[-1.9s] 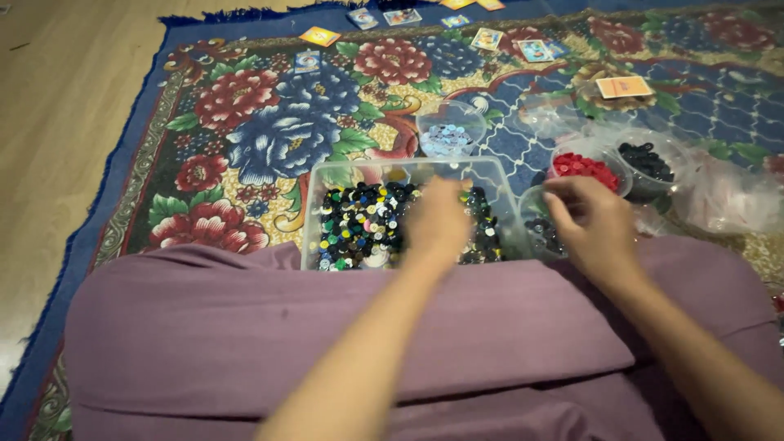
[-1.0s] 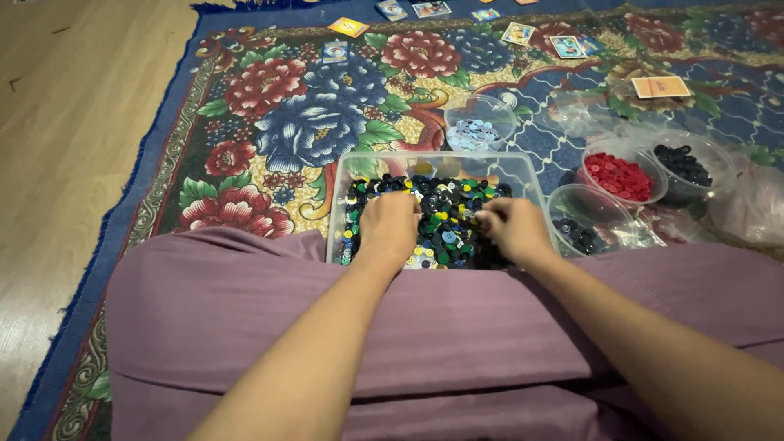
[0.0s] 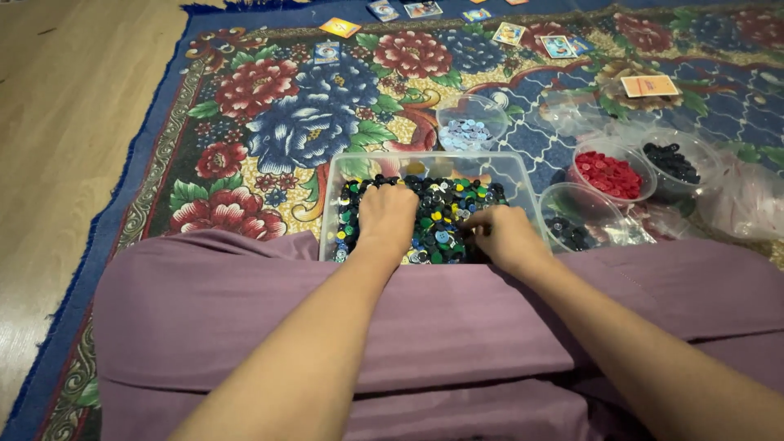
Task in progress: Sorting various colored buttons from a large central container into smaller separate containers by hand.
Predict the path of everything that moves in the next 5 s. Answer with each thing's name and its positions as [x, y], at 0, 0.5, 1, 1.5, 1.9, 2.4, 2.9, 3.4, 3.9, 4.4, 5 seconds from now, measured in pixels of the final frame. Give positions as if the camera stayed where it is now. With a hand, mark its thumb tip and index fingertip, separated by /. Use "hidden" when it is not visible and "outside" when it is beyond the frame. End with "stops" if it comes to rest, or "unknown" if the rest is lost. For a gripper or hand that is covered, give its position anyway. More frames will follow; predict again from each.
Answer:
small dark button: hidden hidden hidden hidden hidden hidden hidden [476, 209] [497, 203] hidden hidden
left hand: [396, 205]/[401, 208] [402, 198]/[400, 195] [401, 212]/[400, 208] [461, 200]/[458, 189] [571, 203]/[580, 198] [439, 226]/[450, 217] [423, 252]/[430, 240] [414, 238]/[421, 235] [426, 246]/[428, 239] [411, 240]/[419, 242] [420, 231]/[429, 234]
right hand: [482, 233]/[464, 230] [443, 214]/[434, 207] [426, 215]/[421, 214] [492, 185]/[490, 191] [595, 198]/[601, 204] [542, 208]/[540, 189] [471, 247]/[464, 234] [479, 218]/[478, 211] [500, 214]/[499, 203] [571, 206]/[578, 194] [468, 244]/[467, 234]

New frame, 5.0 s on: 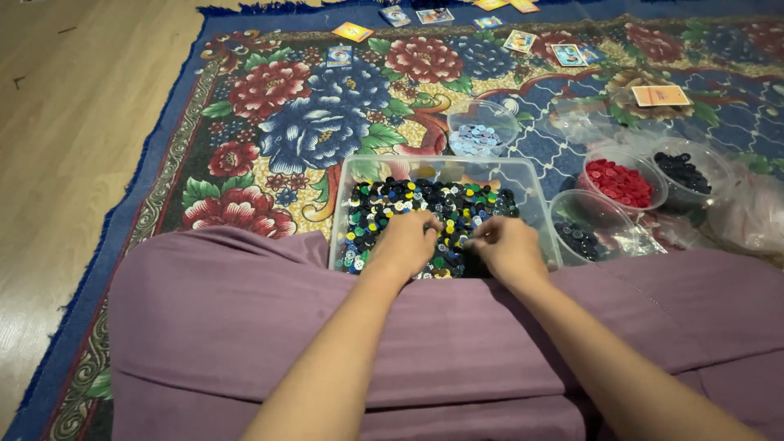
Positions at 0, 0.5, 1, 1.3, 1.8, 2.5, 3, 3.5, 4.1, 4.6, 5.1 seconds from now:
left hand: [429, 233]/[438, 236] [435, 237]/[426, 236] [443, 242]/[445, 245] [451, 227]/[444, 229] [458, 210]/[454, 231] [532, 211]/[542, 176] [437, 254]/[444, 251] [445, 260]/[446, 258] [442, 261]/[442, 255] [425, 246]/[422, 246] [439, 250]/[446, 245]
right hand: [476, 248]/[476, 238] [460, 246]/[456, 240] [475, 229]/[474, 227] [472, 215]/[474, 212] [500, 204]/[495, 199] [630, 220]/[626, 207] [468, 270]/[465, 249] [473, 248]/[470, 244] [574, 205]/[594, 183] [473, 253]/[468, 240] [468, 263]/[460, 254]

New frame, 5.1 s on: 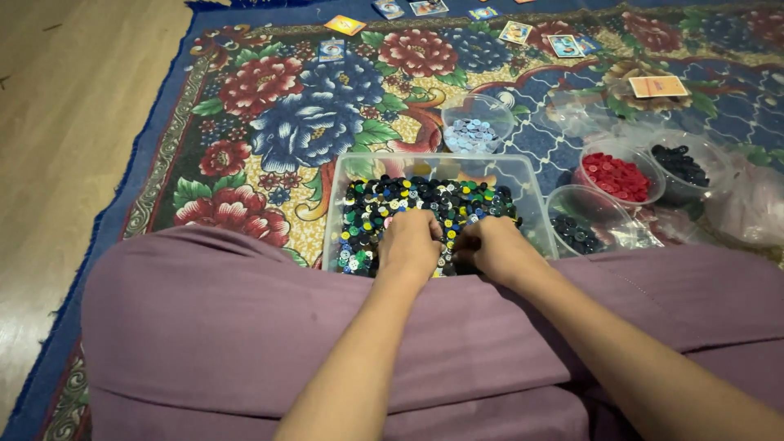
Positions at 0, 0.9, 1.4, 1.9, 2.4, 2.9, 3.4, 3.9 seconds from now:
left hand: [433, 247]/[440, 242] [582, 192]/[593, 180] [434, 260]/[434, 253] [447, 254]/[443, 261] [456, 253]/[463, 253] [553, 222]/[597, 207] [549, 337]/[501, 342] [521, 303]/[493, 316]
right hand: [463, 259]/[454, 251] [600, 208]/[621, 184] [504, 262]/[494, 253] [479, 273]/[471, 266] [499, 237]/[491, 233] [609, 219]/[607, 201] [546, 228]/[536, 213] [485, 277]/[466, 260]

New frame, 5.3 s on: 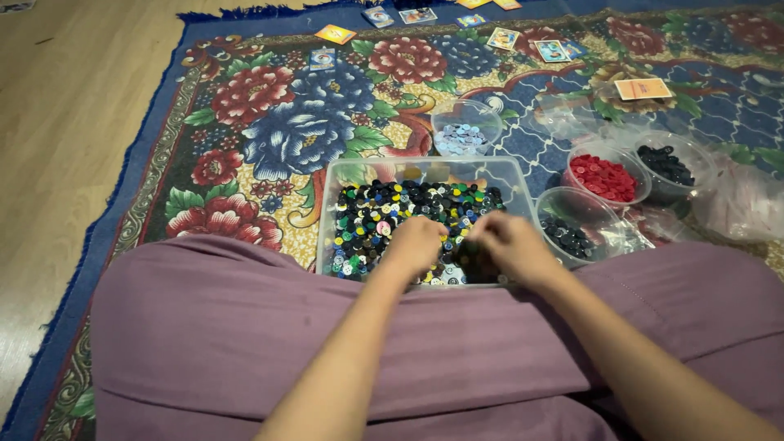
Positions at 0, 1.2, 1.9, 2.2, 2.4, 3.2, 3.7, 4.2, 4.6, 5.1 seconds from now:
left hand: [432, 230]/[444, 239] [429, 259]/[427, 255] [430, 258]/[430, 257] [437, 259]/[432, 266] [427, 212]/[428, 235] [594, 135]/[583, 172] [471, 235]/[450, 216] [408, 246]/[349, 209] [413, 241]/[362, 222] [406, 240]/[360, 218]
right hand: [477, 237]/[474, 241] [479, 223]/[478, 238] [454, 274]/[449, 261] [455, 265]/[450, 259] [464, 238]/[463, 241] [599, 194]/[596, 183] [559, 222]/[553, 190] [433, 262]/[443, 240] [415, 279]/[433, 238] [440, 294]/[420, 251]

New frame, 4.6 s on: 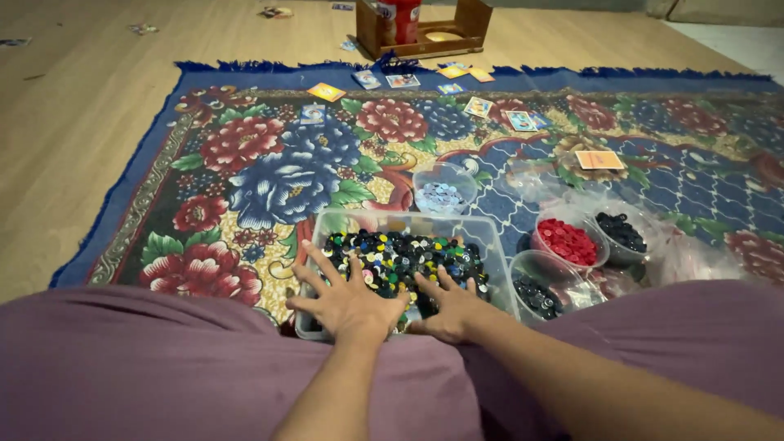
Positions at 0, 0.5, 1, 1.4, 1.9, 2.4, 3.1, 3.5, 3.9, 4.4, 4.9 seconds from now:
large clear tub of mixed buttons: [407, 274] [406, 270] [408, 274] [412, 273] [420, 265] [429, 273] stops
left hand: [402, 282]/[351, 261] [395, 281]/[349, 257] [394, 279]/[348, 252] [388, 271]/[348, 244] [385, 270]/[373, 250] [398, 295]/[402, 285] [399, 295]/[396, 296] [413, 302]/[407, 296] [420, 272]/[411, 285] [424, 291]/[423, 293] [394, 246]/[395, 263]
right hand: [403, 321]/[420, 279] [426, 335]/[407, 290] [427, 317]/[413, 270] [423, 321]/[413, 274] [425, 314]/[420, 272] [459, 279]/[454, 276] [435, 296]/[432, 292] [449, 272]/[443, 276] [444, 277]/[443, 275] [435, 284]/[428, 276] [472, 257]/[461, 254]

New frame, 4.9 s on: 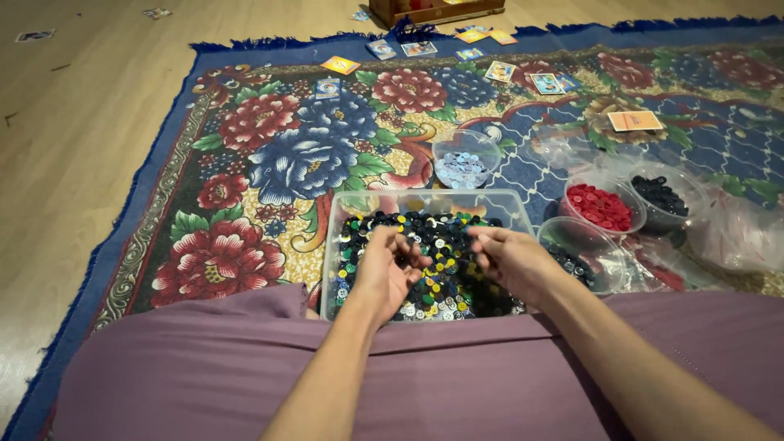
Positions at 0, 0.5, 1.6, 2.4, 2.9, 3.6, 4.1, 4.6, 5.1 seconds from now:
handful of dark and yellow buttons: [472, 238] hidden [481, 245] [490, 235] [496, 227] [501, 252] [497, 256] [495, 262] hidden
few black buttons: [403, 257] hidden [412, 255] hidden hidden hidden [418, 263] [418, 256] [417, 249]
left hand: [398, 228]/[400, 245] [448, 282]/[445, 270] [416, 244]/[417, 244] [444, 286]/[447, 284] [430, 240]/[435, 260] [445, 275]/[438, 278] [424, 238]/[427, 247] [481, 266]/[477, 257] [420, 257]/[422, 242]
right hand: [481, 237]/[470, 234] [475, 248]/[481, 262] [487, 235]/[483, 245] [468, 267]/[470, 260] [501, 219]/[502, 228] [504, 218]/[500, 242] [516, 225]/[470, 226] [505, 216]/[456, 240] [476, 240]/[471, 247]

